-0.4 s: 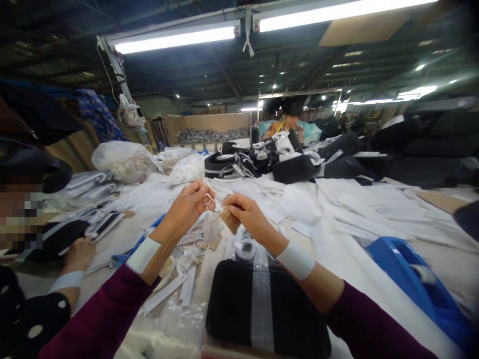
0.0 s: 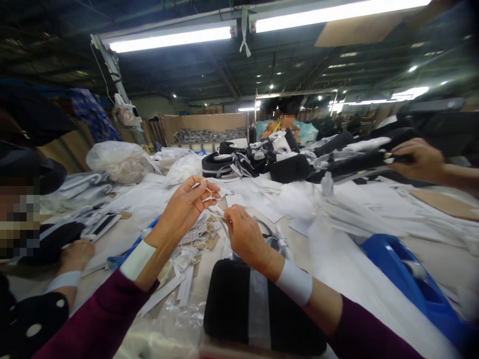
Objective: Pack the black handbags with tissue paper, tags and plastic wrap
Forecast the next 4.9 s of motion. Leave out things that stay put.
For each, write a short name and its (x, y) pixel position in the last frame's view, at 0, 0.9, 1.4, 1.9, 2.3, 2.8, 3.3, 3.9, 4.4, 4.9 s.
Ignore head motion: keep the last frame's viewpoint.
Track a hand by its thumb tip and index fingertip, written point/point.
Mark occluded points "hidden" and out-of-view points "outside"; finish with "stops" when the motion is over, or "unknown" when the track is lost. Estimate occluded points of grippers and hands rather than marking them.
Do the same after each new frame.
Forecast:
brown hang tag with string: (223, 205) (253, 203) hidden hidden hidden hidden (274, 209) (265, 216) (270, 215) (275, 213)
right hand: (233, 225)/(226, 223) (267, 205)/(260, 203) (279, 186)/(278, 191) (259, 220)/(262, 222) (271, 226)/(267, 231) (270, 224)/(267, 225) (274, 211)/(267, 208) (269, 216)/(267, 215) (270, 225)/(262, 218) (274, 220)/(270, 218)

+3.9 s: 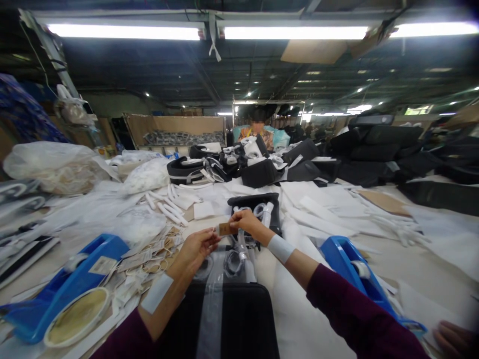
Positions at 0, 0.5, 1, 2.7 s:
black handbag with plastic band: (216, 309) (216, 309) (216, 309) (200, 310)
brown hang tag with string: (225, 228) (231, 226) (236, 225) (242, 228)
left hand: (216, 234)/(217, 230) (207, 238)/(210, 240) (233, 236)/(233, 238) (154, 307)/(164, 282)
right hand: (232, 227)/(229, 227) (231, 238)/(223, 230) (232, 233)/(229, 231) (244, 280)/(248, 272)

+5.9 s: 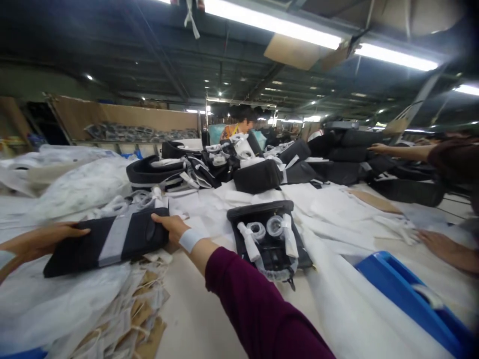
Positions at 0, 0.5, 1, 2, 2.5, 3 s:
black handbag with wrapped straps: (268, 237) (268, 237) (269, 239) (264, 226) (256, 193) hidden
left hand: (95, 219)/(89, 229) (163, 249)/(164, 228) (246, 269)/(238, 252) (252, 260)/(246, 242) (231, 211)/(233, 203) unknown
right hand: (147, 214)/(152, 216) (282, 276)/(274, 261) (324, 277)/(304, 255) (299, 241)/(279, 226) (300, 195)/(276, 169) unknown

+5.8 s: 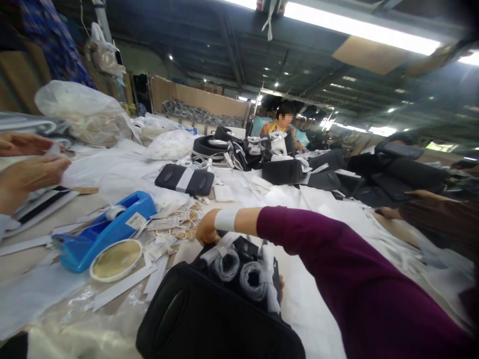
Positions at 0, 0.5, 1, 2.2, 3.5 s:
black handbag with wrapped straps: (221, 309) (225, 317) (225, 307) (225, 288) (228, 330)
right hand: (208, 241)/(199, 249) (202, 251)/(200, 255) (251, 221)/(250, 221) (247, 221)/(246, 226) (267, 278)/(271, 264)

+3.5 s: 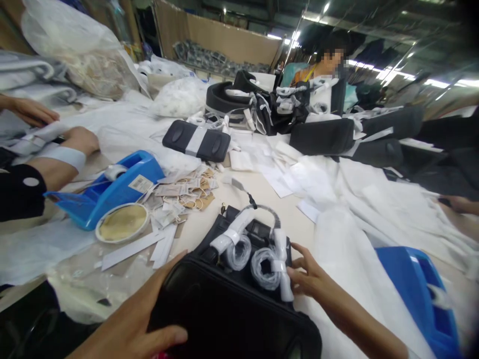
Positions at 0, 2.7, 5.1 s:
black handbag with wrapped straps: (236, 299) (248, 240) (270, 252)
right hand: (287, 267)/(290, 247) (286, 262)/(297, 242) (405, 142)/(392, 128)

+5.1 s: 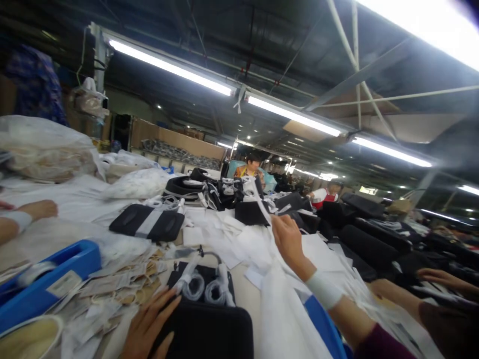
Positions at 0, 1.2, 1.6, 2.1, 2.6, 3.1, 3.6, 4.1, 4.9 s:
white packing sheet: (262, 207) outside outside outside outside outside outside outside outside
right hand: (275, 224)/(270, 217) (253, 355)/(251, 321) outside/(263, 340) outside outside outside outside/(294, 346) outside (268, 348)/(257, 332)

